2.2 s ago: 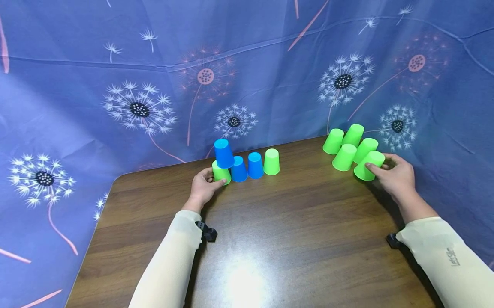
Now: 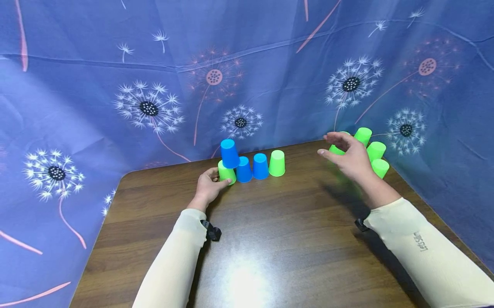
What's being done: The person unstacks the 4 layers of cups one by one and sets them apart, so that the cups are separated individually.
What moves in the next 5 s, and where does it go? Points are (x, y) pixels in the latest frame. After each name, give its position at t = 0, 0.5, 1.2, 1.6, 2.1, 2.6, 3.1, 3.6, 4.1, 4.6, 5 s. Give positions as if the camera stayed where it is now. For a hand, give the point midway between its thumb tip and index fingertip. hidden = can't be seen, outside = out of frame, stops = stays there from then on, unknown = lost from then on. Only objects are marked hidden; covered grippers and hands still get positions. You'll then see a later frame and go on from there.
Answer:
blue plastic cup: (229, 153) (229, 153) (229, 153) (229, 153) (229, 153) (235, 151) (247, 147) (269, 147) (294, 146) (309, 144) (311, 145)
right hand: (329, 142) (276, 147) (238, 149) (233, 149) (232, 148) (238, 145) (252, 141) (276, 141) (300, 141) (317, 138) (320, 139)

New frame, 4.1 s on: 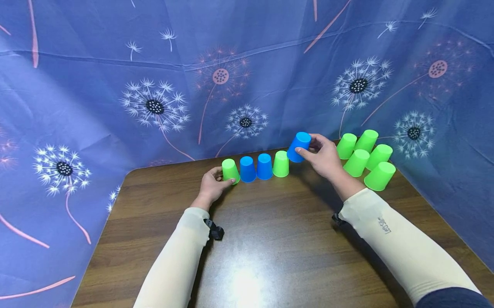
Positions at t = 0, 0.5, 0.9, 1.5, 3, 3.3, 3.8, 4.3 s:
blue plastic cup: (299, 147) (314, 145) (316, 146) (320, 148) stops
right hand: (306, 142) (323, 140) (325, 141) (329, 142) (297, 141) (289, 149) (285, 155) (284, 157)

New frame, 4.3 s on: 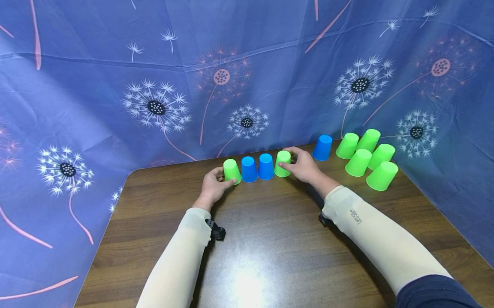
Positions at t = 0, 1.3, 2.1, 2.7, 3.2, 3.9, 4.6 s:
green plastic cup: (283, 163) (327, 170) (358, 179) (361, 182) stops
right hand: (286, 157) (334, 161) (362, 171) (364, 172) (364, 163) (333, 152) (293, 156)

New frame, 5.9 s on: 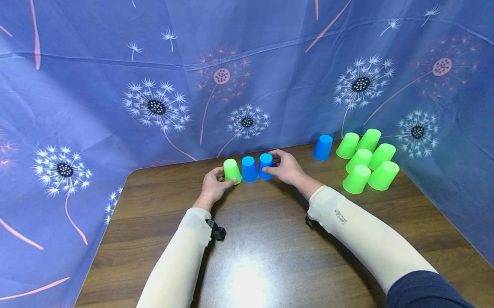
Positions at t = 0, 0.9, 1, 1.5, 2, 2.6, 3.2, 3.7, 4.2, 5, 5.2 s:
blue plastic cup: (266, 166) (279, 163) (283, 162) (306, 166) (324, 180) (352, 192) (380, 194) (389, 194) stops
right hand: (270, 161) (283, 157) (288, 157) (313, 159) (333, 173) (363, 186) (393, 188) (402, 188) (403, 189) (348, 167) (317, 168)

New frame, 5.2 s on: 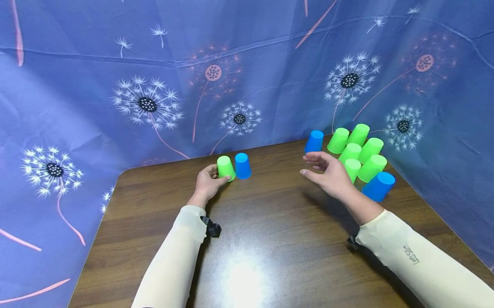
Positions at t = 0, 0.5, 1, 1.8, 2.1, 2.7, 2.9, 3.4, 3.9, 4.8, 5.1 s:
blue plastic cup: (242, 166) (242, 166) (241, 166) (242, 165) (242, 165) (254, 161) (263, 159) (284, 156) (303, 154) (313, 155) (313, 155)
right hand: (309, 163) (268, 163) (249, 162) (245, 163) (246, 162) (259, 157) (267, 155) (290, 153) (309, 152) (320, 152) (321, 152)

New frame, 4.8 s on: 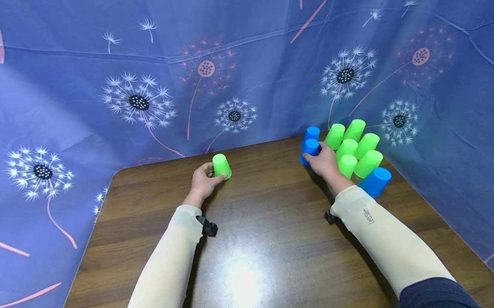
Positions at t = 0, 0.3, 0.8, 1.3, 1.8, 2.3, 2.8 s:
green plastic cup: (222, 166) (221, 166) (227, 160) (255, 149) (280, 146) (292, 147) (294, 147)
left hand: (226, 170) (225, 170) (231, 164) (260, 152) (284, 149) (295, 149) (297, 149)

